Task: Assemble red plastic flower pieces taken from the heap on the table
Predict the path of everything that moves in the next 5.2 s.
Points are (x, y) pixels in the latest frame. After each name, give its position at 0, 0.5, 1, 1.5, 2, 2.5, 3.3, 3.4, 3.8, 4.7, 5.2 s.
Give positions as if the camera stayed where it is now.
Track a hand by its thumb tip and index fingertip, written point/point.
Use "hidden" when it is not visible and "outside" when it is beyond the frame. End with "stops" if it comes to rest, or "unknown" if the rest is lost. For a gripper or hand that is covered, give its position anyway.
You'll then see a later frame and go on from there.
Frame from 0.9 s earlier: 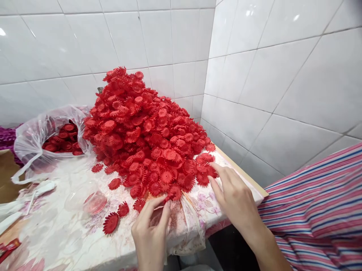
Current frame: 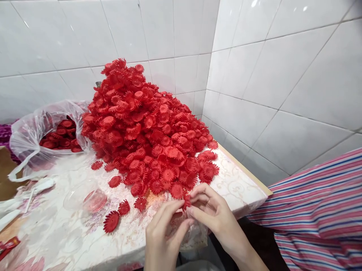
red plastic flower piece: (187, 202) (190, 208) (187, 212) (190, 206) (191, 207) (196, 210) (221, 175) (223, 178) stops
red plastic flower piece: hidden hidden hidden hidden hidden hidden (167, 198) (173, 201) (186, 203) (193, 206) (194, 207)
left hand: (190, 218)/(187, 206) (192, 216)/(190, 217) (187, 211)/(186, 217) (188, 214)/(188, 210) (186, 211)/(188, 210) (194, 214)/(192, 213) (162, 201)/(160, 202) (168, 201)/(166, 203) (183, 207)/(183, 205) (190, 210)/(191, 214) (194, 211)/(194, 212)
right hand: (186, 208)/(192, 199) (188, 224)/(197, 203) (189, 224)/(193, 204) (190, 213)/(197, 203) (189, 216)/(194, 209) (193, 219)/(204, 209) (224, 181)/(230, 176) (224, 182)/(224, 177) (189, 206)/(194, 201) (196, 207)/(201, 201) (196, 215)/(200, 207)

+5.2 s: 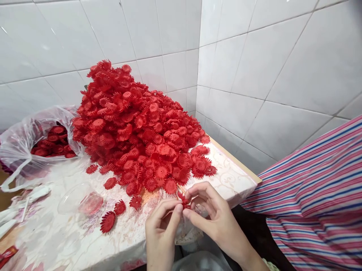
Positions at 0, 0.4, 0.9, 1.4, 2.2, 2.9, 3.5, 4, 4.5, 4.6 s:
red plastic flower piece: (184, 200) (186, 199) (186, 198) (188, 202) (193, 206) (198, 191) (209, 173) stops
large red plastic flower piece: (107, 221) (107, 221) (107, 221) (107, 221) (107, 221) (107, 221) (107, 221) (143, 215) (160, 214) (162, 215)
left hand: (184, 204)/(185, 205) (183, 203)/(184, 208) (181, 203)/(182, 202) (188, 207)/(188, 204) (185, 208)/(182, 202) (158, 184)/(161, 184) (113, 224)/(103, 222) (145, 225)/(138, 207) (159, 222)/(157, 203) (160, 222)/(158, 205)
right hand: (186, 208)/(189, 200) (188, 206)/(191, 205) (190, 207)/(189, 204) (189, 216)/(194, 203) (187, 203)/(196, 192) (197, 185)/(200, 178) (188, 182)/(186, 175) (140, 228)/(136, 208) (160, 215)/(167, 203) (160, 215)/(169, 202)

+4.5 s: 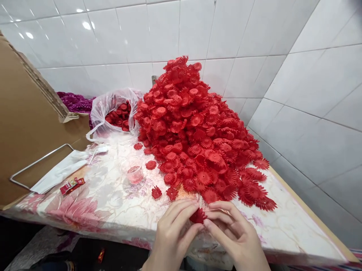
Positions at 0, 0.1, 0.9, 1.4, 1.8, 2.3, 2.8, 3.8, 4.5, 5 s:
large red plastic flower piece: (197, 216) (201, 218) (197, 217) (200, 218) (204, 221) (204, 222) (206, 223) (210, 226) (212, 228) (214, 231)
left hand: (200, 224)/(204, 205) (201, 225)/(205, 207) (195, 211)/(195, 204) (206, 221)/(198, 206) (209, 221)/(204, 209) (204, 221)/(202, 210) (206, 219)/(206, 211) (218, 230)/(210, 210) (220, 235)/(211, 212) (225, 244)/(218, 219)
right hand: (205, 218)/(210, 210) (207, 219)/(214, 210) (207, 233)/(212, 223) (215, 239)/(223, 231) (218, 241)/(226, 230) (220, 238)/(226, 226) (223, 233)/(229, 225) (222, 232)/(227, 226) (224, 228)/(228, 226) (223, 227)/(228, 227)

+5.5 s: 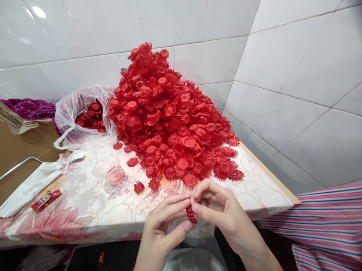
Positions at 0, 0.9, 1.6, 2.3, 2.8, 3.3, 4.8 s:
large red plastic flower piece: (191, 213) (186, 204) (163, 197) (146, 196) (152, 202) (170, 207) (107, 198)
red plastic flower piece: hidden hidden (176, 200) (159, 208) (167, 200) (189, 213) (192, 188)
left hand: (193, 219)/(191, 202) (183, 202)/(184, 214) (155, 194)/(157, 205) (139, 194)/(144, 203) (143, 199)/(150, 199) (170, 204)/(174, 215) (144, 180)/(143, 178)
right hand: (191, 204)/(198, 202) (190, 205)/(186, 202) (186, 200)/(183, 193) (170, 212)/(170, 207) (171, 195)/(169, 185) (188, 208)/(183, 193) (191, 185)/(186, 172)

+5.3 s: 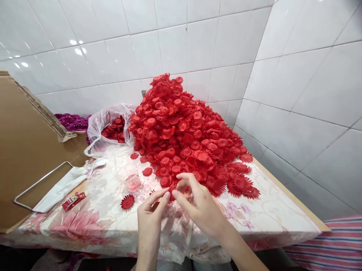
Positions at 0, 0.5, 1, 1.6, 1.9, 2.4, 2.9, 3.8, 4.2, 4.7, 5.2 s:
large red plastic flower piece: (128, 202) (128, 202) (128, 202) (155, 204) (167, 196) (173, 211) (174, 205) (172, 213) (173, 208) (177, 204) (179, 215)
left hand: (171, 193)/(170, 190) (174, 197)/(179, 199) (163, 185)/(160, 182) (154, 209)/(155, 200) (168, 212)/(169, 196) (175, 218)/(173, 203) (175, 214)/(171, 200) (171, 214)/(177, 220) (168, 213)/(169, 201) (173, 213)/(174, 201) (182, 222)/(178, 207)
right hand: (176, 189)/(174, 179) (175, 195)/(178, 190) (184, 184)/(183, 173) (158, 211)/(158, 197) (167, 203)/(168, 189) (172, 210)/(176, 200) (176, 203)/(177, 194) (174, 214)/(167, 205) (177, 212)/(172, 218) (178, 208)/(184, 195) (185, 207)/(186, 198)

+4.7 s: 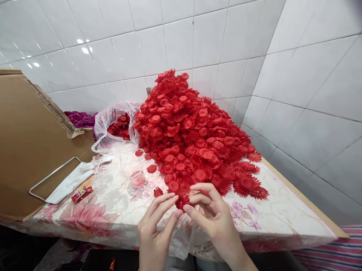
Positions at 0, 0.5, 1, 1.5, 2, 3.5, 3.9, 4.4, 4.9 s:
large red plastic flower piece: (182, 201) (184, 211) (184, 214) (184, 208) (159, 193) (182, 200) (186, 209) (199, 230) (180, 236)
left hand: (177, 209)/(178, 197) (186, 219)/(183, 204) (186, 220)/(184, 205) (189, 215)/(186, 210) (157, 191)/(154, 192) (178, 205)/(181, 201) (177, 213)/(182, 205) (195, 234)/(198, 226) (179, 239)/(181, 238)
right hand: (183, 205)/(189, 192) (190, 204)/(191, 195) (188, 216)/(191, 202) (187, 213)/(189, 203) (194, 174)/(190, 168) (190, 197)/(195, 193) (195, 208)/(200, 203) (211, 244)/(214, 234) (191, 250)/(193, 247)

